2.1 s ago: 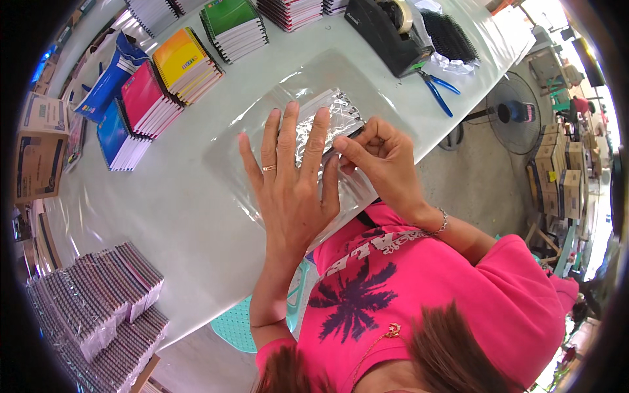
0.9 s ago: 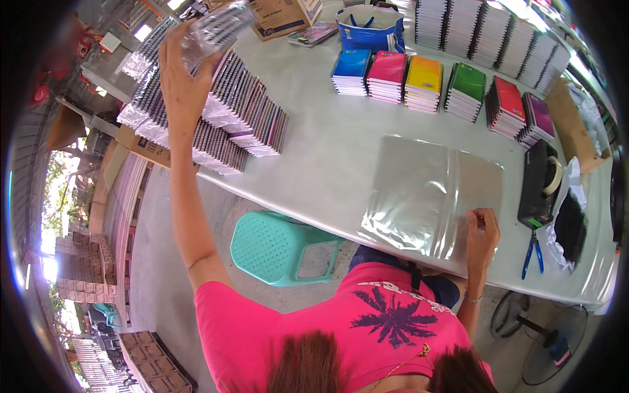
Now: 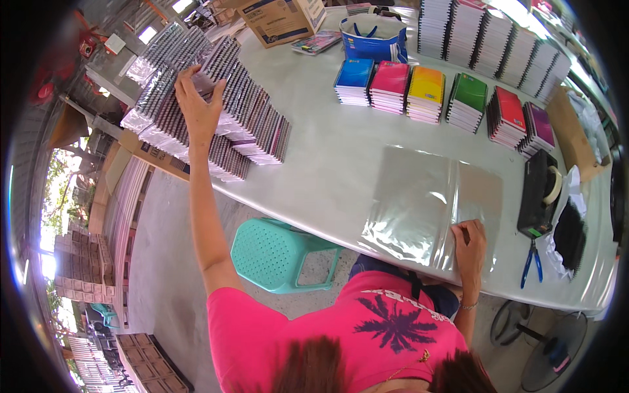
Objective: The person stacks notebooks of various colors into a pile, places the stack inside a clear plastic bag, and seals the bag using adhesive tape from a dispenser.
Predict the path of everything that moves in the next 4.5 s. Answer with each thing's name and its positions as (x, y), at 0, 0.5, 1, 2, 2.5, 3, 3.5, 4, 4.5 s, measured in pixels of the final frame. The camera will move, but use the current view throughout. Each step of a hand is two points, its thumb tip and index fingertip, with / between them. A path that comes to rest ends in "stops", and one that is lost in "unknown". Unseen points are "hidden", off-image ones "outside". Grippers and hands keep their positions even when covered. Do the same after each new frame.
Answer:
blue spiral notebook: (355, 73) (355, 73) (355, 73) (354, 73) (353, 71) (351, 62) (336, 126) (351, 128) (379, 127)
pink spiral notebook: (391, 78) (391, 78) (391, 78) (391, 78) (391, 78) (391, 78) (391, 78) (387, 75) (357, 128)
left hand: (225, 82)/(199, 66) (250, 108)/(225, 83) (335, 167)/(319, 142) (342, 172)/(337, 158) (344, 169)/(340, 157) (337, 137)/(335, 130) (332, 119)/(341, 118) (342, 122)/(346, 119) (346, 122)/(361, 121)
right hand: (456, 228)/(461, 229) (456, 229)/(460, 228) (413, 179)/(416, 176) (351, 91)/(347, 84) (353, 90)/(349, 85) (363, 70)/(355, 64) (351, 121)/(346, 111) (374, 91)/(368, 87) (356, 165)/(343, 155)

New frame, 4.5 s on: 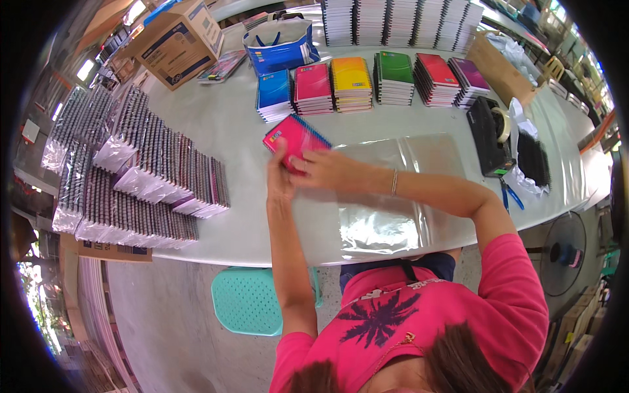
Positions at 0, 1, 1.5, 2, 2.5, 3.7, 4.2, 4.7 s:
blue spiral notebook: (314, 133) (326, 130) (329, 133) (336, 143) (364, 159) (365, 156) (371, 154) (360, 133)
pink spiral notebook: (294, 142) (310, 147) (314, 147) (316, 151) (351, 172) (352, 176) (358, 174) (372, 171)
yellow spiral notebook: (350, 74) (346, 74) (345, 73) (321, 94) (327, 159) (333, 145) (340, 142) (341, 117)
green spiral notebook: (395, 67) (395, 67) (395, 67) (395, 67) (395, 67) (394, 63) (400, 51) (332, 131)
left hand: (280, 140)/(294, 134) (301, 138)/(306, 134) (299, 138)/(306, 134) (281, 135)/(304, 130) (297, 136)/(326, 138) (318, 141)/(329, 139) (326, 137)/(336, 135) (318, 141)/(332, 138)
right hand: (307, 181)/(290, 175) (347, 74)/(359, 60) (345, 71)/(353, 49) (327, 96)/(299, 69) (322, 146)/(305, 148) (377, 82)/(374, 67) (409, 53)/(406, 43) (328, 173)/(322, 154)

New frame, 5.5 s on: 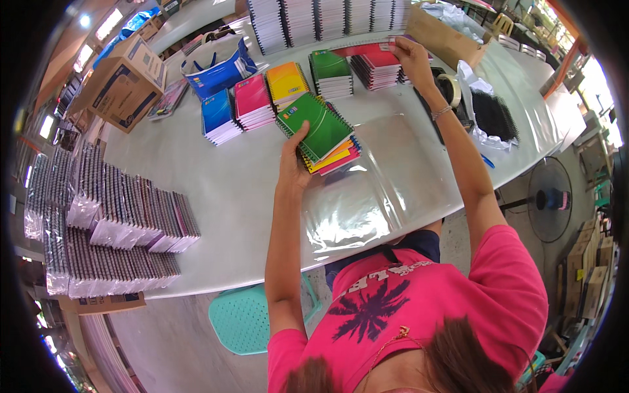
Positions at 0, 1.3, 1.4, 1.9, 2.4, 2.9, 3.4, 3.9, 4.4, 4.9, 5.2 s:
blue spiral notebook: (355, 144) (371, 145) (373, 151) (387, 178) (386, 189) (378, 208) (378, 218) (377, 209) (367, 173) stops
pink spiral notebook: (342, 161) (364, 179) (362, 188) (376, 213) (383, 175) (374, 201) (375, 210) (371, 199) hidden hidden hidden
yellow spiral notebook: (334, 156) (354, 174) (354, 182) (368, 209) (380, 162) (371, 193) (371, 201) (367, 191) hidden hidden hidden
green spiral notebook: (314, 127) (360, 142) (360, 147) (379, 183) (385, 156) (374, 182) (373, 190) (370, 180) hidden hidden hidden
red spiral notebook: (364, 50) (339, 148) (342, 155) (345, 169) (396, 154) (380, 173) (374, 179) (373, 171) hidden hidden hidden
purple spiral notebook: hidden (401, 46) (381, 42) (338, 168) (374, 139) (364, 170) (361, 177) (358, 169) hidden hidden hidden
left hand: (302, 122)/(314, 120) (315, 138)/(324, 133) (307, 141)/(322, 136) (329, 170)/(339, 162) (368, 203)/(316, 158) (385, 210)/(339, 170) (370, 224)/(340, 195) (368, 219)/(332, 191) (363, 173)/(353, 174) (357, 175)/(344, 176) (354, 175)/(341, 175)
right hand: (389, 51)/(383, 42) (413, 43)/(405, 34) (409, 40)/(403, 28) (409, 166)/(384, 147) (380, 201)/(391, 145) (381, 214)/(381, 164) (391, 214)/(377, 170) (388, 210)/(380, 169) (380, 174)/(374, 169) (380, 170)/(374, 166) (381, 167)/(375, 165)

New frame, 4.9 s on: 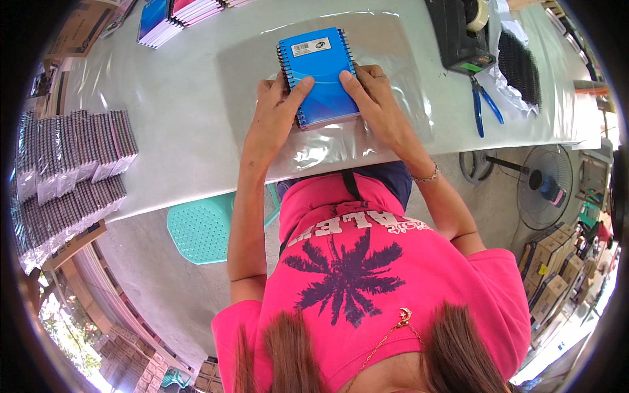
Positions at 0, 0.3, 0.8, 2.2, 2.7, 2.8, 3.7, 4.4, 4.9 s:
left hand: (309, 78)/(300, 76) (306, 77)/(296, 74) (271, 105)/(241, 93) (249, 109)/(245, 102) (258, 103)/(262, 105) (260, 96)/(264, 97) (276, 55)/(277, 66) (293, 65)/(298, 62) (322, 107)/(310, 49)
right hand: (344, 76)/(342, 69) (347, 72)/(345, 68) (385, 92)/(399, 68) (417, 81)/(419, 77) (399, 71)/(398, 74) (399, 65)/(399, 68) (354, 48)/(358, 57) (335, 55)/(340, 56) (337, 59)/(341, 64)

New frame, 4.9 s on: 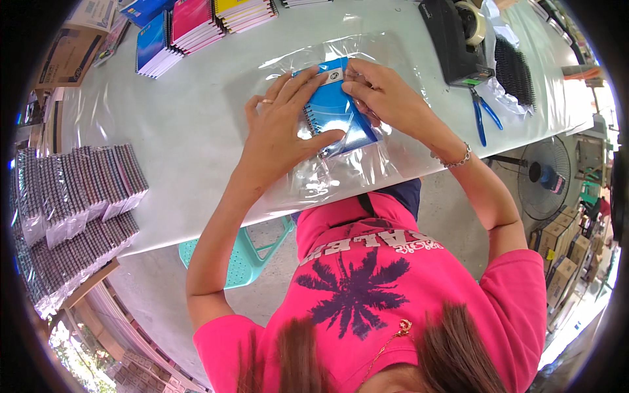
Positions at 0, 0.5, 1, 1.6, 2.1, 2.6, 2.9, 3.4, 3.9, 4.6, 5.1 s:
blue spiral notebook: (334, 108) (334, 109) (338, 107) (334, 106) (334, 105) (331, 107) (335, 106) (336, 108) (336, 106) (341, 125) (337, 152)
pink spiral notebook: hidden hidden hidden hidden hidden hidden hidden hidden hidden (340, 111) (334, 129)
yellow spiral notebook: hidden hidden hidden hidden hidden hidden hidden hidden hidden (337, 101) (332, 119)
green spiral notebook: hidden hidden hidden hidden hidden hidden hidden hidden hidden (335, 90) (330, 110)
red spiral notebook: hidden hidden hidden hidden hidden hidden hidden hidden hidden (333, 80) (329, 101)
purple spiral notebook: hidden hidden hidden hidden hidden hidden hidden hidden hidden (330, 70) (327, 92)
clear plastic wrapping sheet: (336, 114) (333, 110) (338, 111) (336, 111) (336, 109) (334, 111) (337, 110) (336, 111) (336, 109) (340, 110) (334, 129)
strip of clear tape: hidden hidden hidden hidden (481, 56) (487, 72) (485, 98) (326, 91) hidden hidden hidden
right hand: (350, 87)/(353, 92) (344, 86)/(344, 84) (370, 103)/(354, 90) (343, 120)/(329, 77) (486, 58)/(477, 61) (494, 75)/(489, 77) (485, 92)/(483, 94) (329, 99)/(337, 95) (334, 95)/(364, 88) (360, 127)/(380, 57) (417, 88)/(436, 57)

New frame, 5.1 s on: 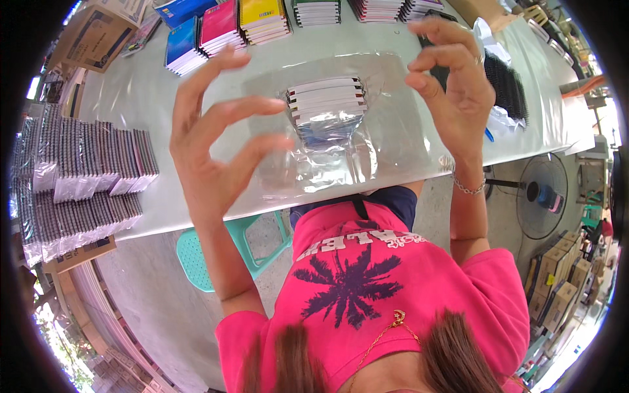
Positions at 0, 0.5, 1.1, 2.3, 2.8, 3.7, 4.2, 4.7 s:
blue spiral notebook: (329, 130) (329, 136) (327, 129) (337, 128) (336, 130) (319, 141) (328, 131) (358, 85)
clear plastic wrapping sheet: (327, 111) (326, 102) (324, 98) (332, 104) (330, 106) (328, 103) (337, 106) (356, 74)
strip of clear tape: hidden hidden hidden (475, 73) (435, 121) (331, 118) (333, 129) hidden
left hand: (293, 141)/(267, 98) (318, 131)/(309, 106) (309, 94)/(303, 68) (317, 120)/(327, 111) (315, 123)/(327, 121) (341, 146)/(333, 104) (348, 135)/(337, 76) (331, 112)/(287, 44)
right hand: (397, 85)/(410, 58) (338, 133)/(335, 101) (337, 92)/(329, 69) (478, 74)/(473, 80) (442, 109)/(436, 115) (337, 113)/(343, 128) (341, 130)/(354, 145) (363, 106)/(370, 69)

